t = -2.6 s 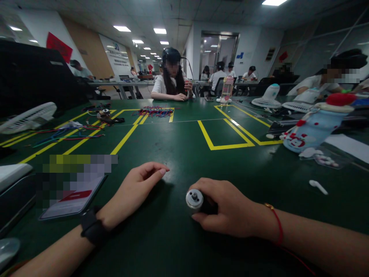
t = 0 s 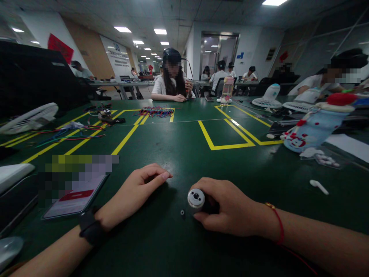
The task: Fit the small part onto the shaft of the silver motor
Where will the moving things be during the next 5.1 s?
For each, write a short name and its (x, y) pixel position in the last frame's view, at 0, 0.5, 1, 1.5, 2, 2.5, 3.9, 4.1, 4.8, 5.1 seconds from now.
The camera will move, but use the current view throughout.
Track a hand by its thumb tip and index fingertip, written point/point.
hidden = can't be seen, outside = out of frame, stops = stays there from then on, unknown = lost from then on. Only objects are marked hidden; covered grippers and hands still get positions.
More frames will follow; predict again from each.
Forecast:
small metal gear: (182, 212) (183, 214) (197, 194) (195, 196) (195, 196) (195, 196) (195, 196) (195, 196) (191, 188) (196, 195)
left hand: (170, 174)/(172, 181) (182, 219)/(184, 216) (191, 197)/(203, 195) (163, 165)/(166, 167) (166, 168)/(168, 170) (168, 171)/(170, 171) (166, 169)/(168, 173) (164, 170)/(166, 166) (185, 189)/(190, 188) (192, 196)/(199, 193)

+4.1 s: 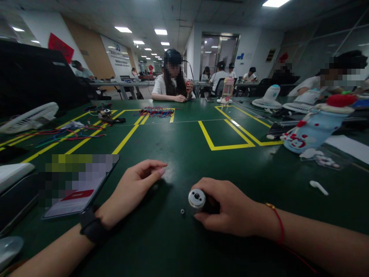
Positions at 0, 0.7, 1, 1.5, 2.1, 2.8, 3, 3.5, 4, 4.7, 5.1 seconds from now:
small metal gear: (183, 211) (191, 188) (196, 195) (196, 195) (196, 195) (184, 211) (182, 211) (182, 211) (185, 203) (195, 196) (195, 196)
left hand: (165, 170)/(166, 166) (186, 189)/(191, 188) (193, 196)/(200, 193) (168, 169)/(170, 171) (191, 191)/(195, 188) (185, 212)/(185, 216) (180, 192)/(184, 193) (158, 162)/(161, 161) (184, 202)/(187, 206) (181, 181)/(186, 181) (165, 165)/(167, 170)

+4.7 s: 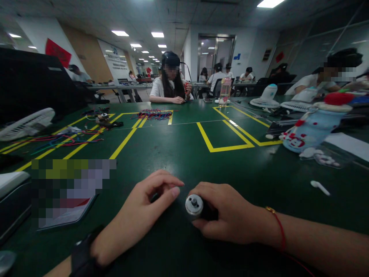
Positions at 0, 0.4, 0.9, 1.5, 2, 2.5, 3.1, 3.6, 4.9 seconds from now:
small metal gear: (194, 202) (194, 202) (194, 202) (194, 202) (194, 202) (194, 202) (188, 192) (194, 203) (194, 203)
left hand: (179, 187)/(184, 187) (162, 171)/(165, 175) (181, 190)/(190, 185) (179, 204)/(181, 214) (168, 179)/(172, 182) (161, 170)/(164, 171) (185, 194)/(189, 190) (173, 180)/(176, 179) (188, 201)/(197, 193)

